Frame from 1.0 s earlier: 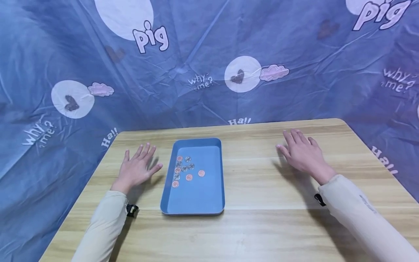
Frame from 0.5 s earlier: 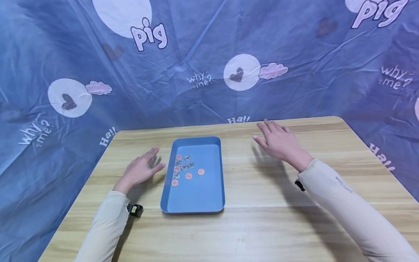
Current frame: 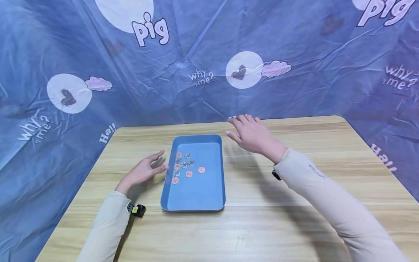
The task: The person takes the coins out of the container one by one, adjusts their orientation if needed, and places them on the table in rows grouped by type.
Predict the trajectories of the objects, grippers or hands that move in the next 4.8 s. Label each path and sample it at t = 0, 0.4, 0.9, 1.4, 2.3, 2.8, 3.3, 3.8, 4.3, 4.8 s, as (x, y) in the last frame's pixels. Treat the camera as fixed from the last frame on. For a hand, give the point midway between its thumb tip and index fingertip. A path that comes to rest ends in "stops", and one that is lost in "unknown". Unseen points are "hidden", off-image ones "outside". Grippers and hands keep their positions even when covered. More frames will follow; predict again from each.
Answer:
copper coin: (202, 170) (202, 170) (202, 170) (202, 170) (202, 170) (201, 170) (202, 170) (204, 170) (204, 167) (206, 157)
left hand: (167, 158) (172, 162) (172, 166) stops
right hand: (232, 126) (215, 133) (203, 147) (199, 161) (205, 171) (204, 172) (205, 172) (208, 172) (206, 169) (210, 158)

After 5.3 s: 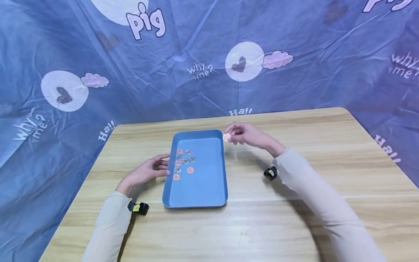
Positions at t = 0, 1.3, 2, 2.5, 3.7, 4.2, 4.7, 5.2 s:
copper coin: (227, 138) (239, 146) stops
right hand: (230, 137) (243, 146) (244, 150) (244, 149) (222, 142) (207, 149) (194, 159) (192, 167)

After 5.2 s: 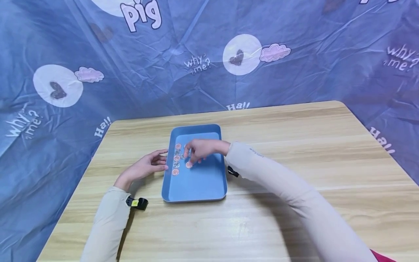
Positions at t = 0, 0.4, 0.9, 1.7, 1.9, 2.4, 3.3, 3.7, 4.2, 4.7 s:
copper coin: (189, 165) (189, 165) (189, 165) (189, 165) (190, 164) (191, 164) (195, 154) (202, 145) (211, 138) (223, 128)
right hand: (190, 162) (191, 165) (192, 166) (193, 167) (194, 167) (195, 165) (199, 154) (206, 145) (215, 138) (228, 129)

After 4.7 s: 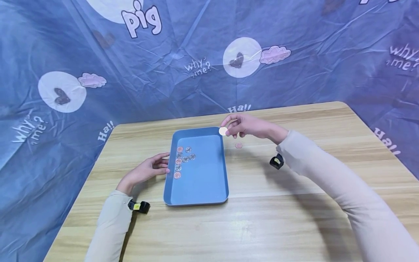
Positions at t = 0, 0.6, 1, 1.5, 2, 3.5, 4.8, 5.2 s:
copper coin: (223, 131) (235, 123) (242, 125) (245, 131) (246, 138) (246, 143) stops
right hand: (228, 131) (240, 122) (247, 124) (250, 131) (251, 139) (252, 145) (251, 137) (243, 134)

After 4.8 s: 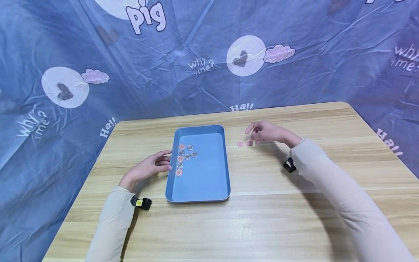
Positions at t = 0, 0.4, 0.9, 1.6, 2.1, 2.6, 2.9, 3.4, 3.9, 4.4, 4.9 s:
right hand: (254, 136) (246, 133) (231, 133) (209, 137) (199, 146) (198, 152) (198, 154) (197, 156) stops

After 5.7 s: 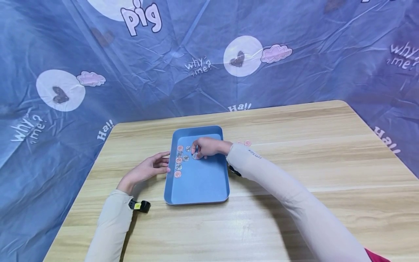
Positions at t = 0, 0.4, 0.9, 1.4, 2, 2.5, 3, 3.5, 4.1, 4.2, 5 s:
silver coin: (195, 156) (194, 157) (195, 149) (200, 144) (212, 139) (225, 138) (236, 143) (241, 151) (242, 155) stops
right hand: (198, 158) (197, 158) (198, 150) (204, 145) (215, 141) (230, 139) (241, 144) (246, 153) (246, 157) stops

